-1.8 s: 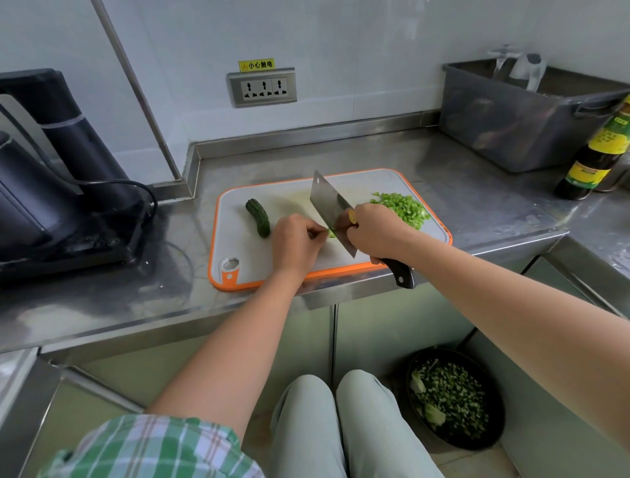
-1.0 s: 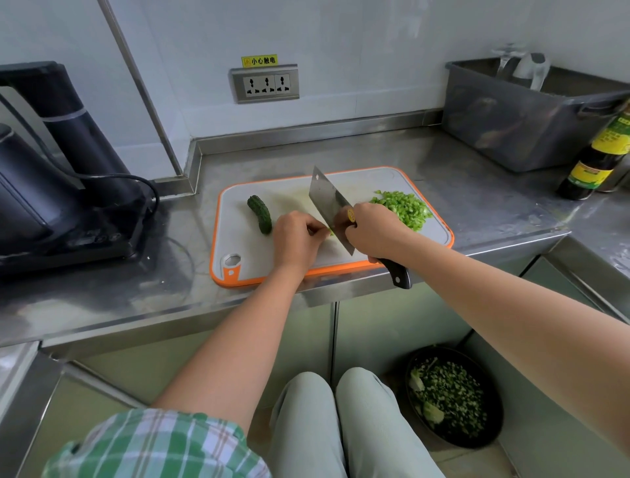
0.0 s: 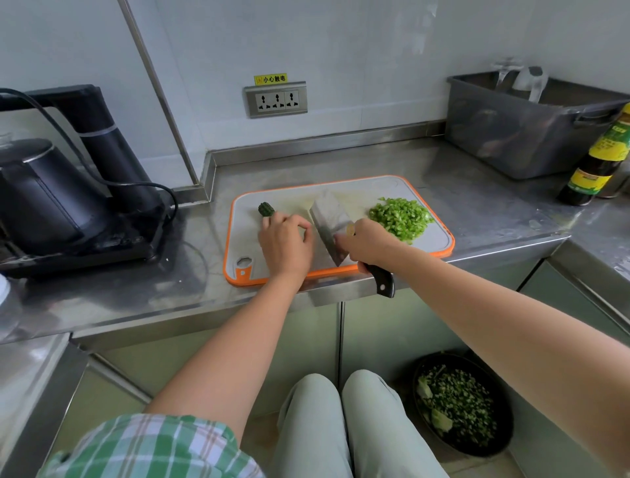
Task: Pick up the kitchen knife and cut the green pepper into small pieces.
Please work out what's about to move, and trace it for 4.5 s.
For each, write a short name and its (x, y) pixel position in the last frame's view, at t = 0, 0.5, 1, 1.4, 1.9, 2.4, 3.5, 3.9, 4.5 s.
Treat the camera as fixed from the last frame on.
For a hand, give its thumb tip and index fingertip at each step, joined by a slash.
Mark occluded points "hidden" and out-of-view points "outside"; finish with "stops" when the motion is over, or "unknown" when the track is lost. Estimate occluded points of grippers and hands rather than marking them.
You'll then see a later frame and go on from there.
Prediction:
kitchen cleaver with black handle: (335, 231) (335, 232) (376, 201) (344, 193) (353, 201) (343, 207) (356, 202) (339, 198) (397, 158)
left hand: (304, 229)/(308, 227) (287, 229)/(286, 223) (295, 221)/(298, 223) (345, 202)/(350, 214) (339, 196)/(356, 205) (330, 203)/(341, 214) (343, 202)/(352, 218) (326, 196)/(334, 210) (370, 195)/(376, 201)
right hand: (348, 240)/(354, 249) (343, 238)/(356, 246) (388, 220)/(389, 223) (356, 235)/(352, 220) (367, 203)/(349, 190) (376, 205)/(366, 189) (379, 197)/(373, 183) (385, 195)/(385, 179) (407, 186)/(402, 180)

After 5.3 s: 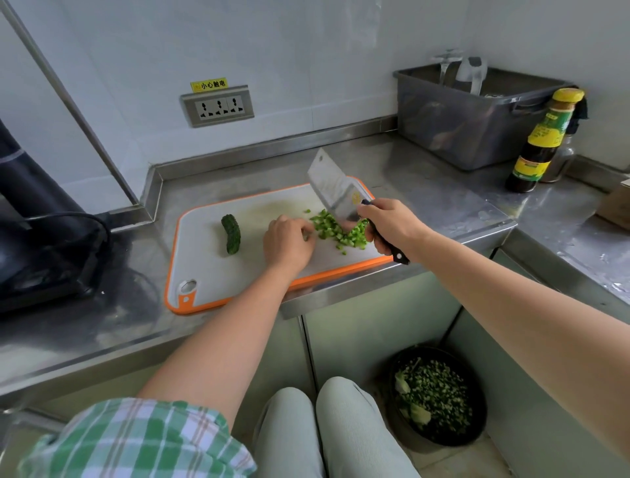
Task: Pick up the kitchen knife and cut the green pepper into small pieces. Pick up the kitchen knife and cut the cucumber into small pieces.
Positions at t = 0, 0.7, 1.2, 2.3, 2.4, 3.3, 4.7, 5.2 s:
kitchen cleaver with black handle: (341, 193) (339, 217) (326, 224) (317, 215) (314, 215) (332, 203) (305, 231) (311, 220)
chopped green pepper: (342, 231) (362, 224) (346, 223) stops
small cucumber: (232, 234) (232, 234) (230, 229) (259, 246) (257, 246) (230, 252) (225, 256) (249, 238)
left hand: (310, 233)/(314, 227) (281, 236)/(289, 238) (249, 241)/(251, 236) (254, 254)/(269, 247) (251, 252)/(266, 247) (293, 236)/(301, 217) (265, 223)/(253, 219) (259, 242)/(248, 262)
right hand: (361, 208)/(360, 221) (360, 223)/(361, 237) (350, 227)/(353, 241) (342, 224)/(342, 238) (337, 224)/(338, 237) (350, 214)/(351, 227) (321, 230)/(330, 248) (335, 230)/(334, 231)

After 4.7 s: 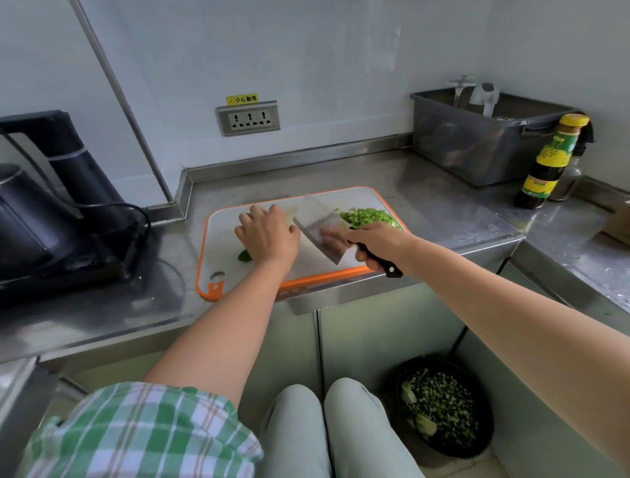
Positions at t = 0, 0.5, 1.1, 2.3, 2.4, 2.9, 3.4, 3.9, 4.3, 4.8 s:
kitchen cleaver with black handle: (328, 231) (333, 221) (318, 234) (301, 231) (299, 229) (297, 229) (287, 235) (286, 236) (291, 236) (312, 216)
small cucumber: (252, 250) (275, 234) (289, 249) (286, 247) (287, 247) (286, 248) (285, 248) (284, 248) (280, 252) (294, 245)
cucumber half: hidden hidden hidden hidden hidden hidden hidden hidden (272, 248) (258, 249)
left hand: (290, 223)/(278, 219) (283, 240)/(273, 257) (292, 230)/(277, 256) (287, 242)/(279, 247) (287, 240)/(280, 248) (286, 239)/(280, 247) (284, 241)/(279, 248) (288, 242)/(277, 248) (279, 241)/(274, 251) (258, 234)/(257, 236)
right hand: (342, 230)/(349, 247) (355, 231)/(353, 232) (341, 252)/(340, 258) (319, 240)/(324, 252) (323, 237)/(324, 251) (315, 235)/(322, 245) (305, 242)/(309, 256) (309, 252)/(308, 259) (310, 251)/(310, 257) (325, 233)/(324, 241)

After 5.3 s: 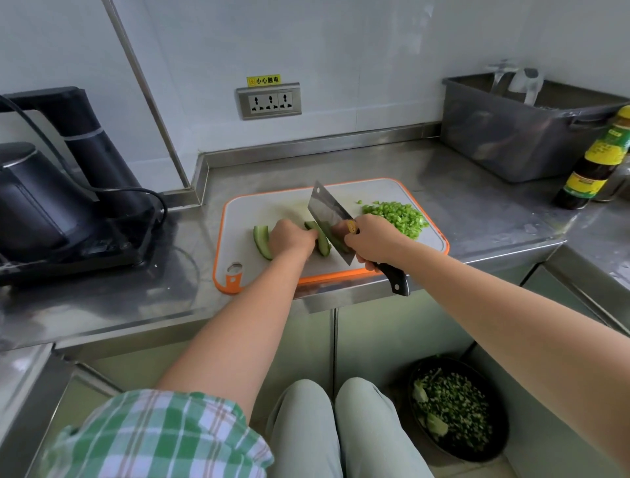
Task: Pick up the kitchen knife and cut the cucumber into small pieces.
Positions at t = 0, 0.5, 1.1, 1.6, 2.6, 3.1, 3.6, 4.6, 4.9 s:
kitchen cleaver with black handle: (337, 223) (336, 212) (378, 197) (411, 188) (334, 208) (336, 217) (334, 221) (332, 226) (329, 226)
small cucumber: (319, 238) (319, 238) (339, 219) (358, 201) (313, 244) (323, 243) stops
left hand: (318, 232)/(311, 242) (310, 233)/(316, 244) (342, 227)/(341, 229) (357, 204)/(356, 208) (306, 241)/(306, 249) (315, 242)/(316, 247) stops
right hand: (358, 237)/(353, 249) (357, 227)/(357, 239) (383, 218)/(386, 223) (415, 210)/(416, 214) (377, 229)/(361, 224) (355, 230)/(358, 238) (355, 228)/(359, 235) (352, 233)/(357, 242) (348, 240)/(354, 246)

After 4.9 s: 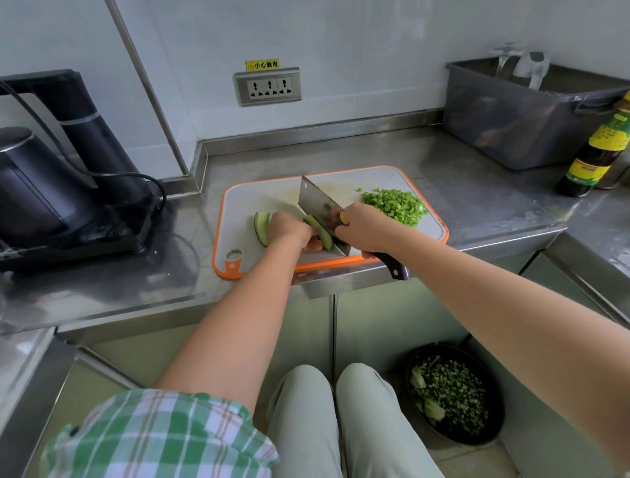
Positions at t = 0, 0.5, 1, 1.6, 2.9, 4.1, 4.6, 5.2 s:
kitchen cleaver with black handle: (328, 212) (336, 204) (331, 215) (321, 214) (325, 211) (313, 209) (336, 176) (360, 185)
left hand: (318, 232)/(313, 232) (315, 234)/(312, 235) (318, 232)/(314, 234) (315, 233)/(308, 228) (313, 234)/(312, 232) (315, 234)/(311, 232) (311, 225)/(311, 233) (325, 225)/(325, 219)
right hand: (347, 227)/(352, 232) (359, 216)/(359, 223) (354, 224)/(351, 231) (340, 231)/(340, 237) (348, 222)/(352, 228) (336, 226)/(336, 233) (355, 198)/(352, 202) (379, 208)/(379, 212)

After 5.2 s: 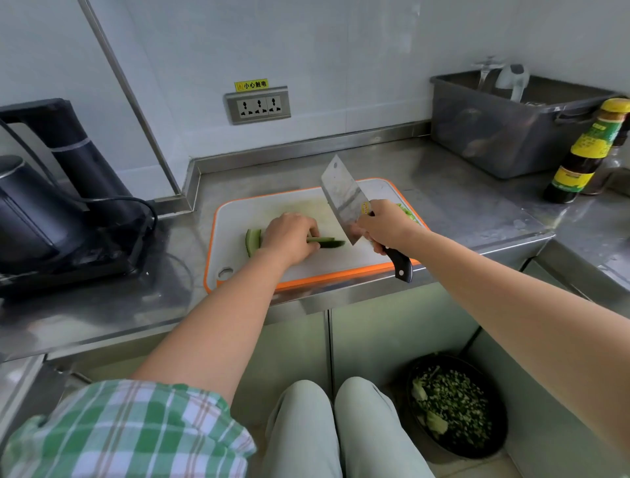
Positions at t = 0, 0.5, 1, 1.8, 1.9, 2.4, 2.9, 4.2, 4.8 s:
kitchen cleaver with black handle: (348, 200) (342, 212) (332, 216) (324, 212) (321, 218) (318, 212) (313, 215) (312, 216) (308, 220)
small cucumber: (321, 240) (320, 239) (319, 241) (307, 244) (307, 244) (305, 244) (305, 244) (305, 243) (301, 248)
left hand: (316, 240)/(316, 234) (315, 240)/(313, 233) (314, 246)/(312, 239) (305, 245)/(304, 237) (304, 244)/(304, 239) (304, 245)/(303, 238) (303, 245)/(301, 240) (307, 246)/(298, 240) (297, 249)/(295, 245)
right hand: (368, 222)/(368, 227) (369, 222)/(368, 229) (356, 228)/(356, 234) (352, 220)/(351, 228) (350, 226)/(348, 234) (345, 222)/(345, 231) (340, 228)/(337, 235) (337, 229)/(335, 235) (334, 233)/(333, 239)

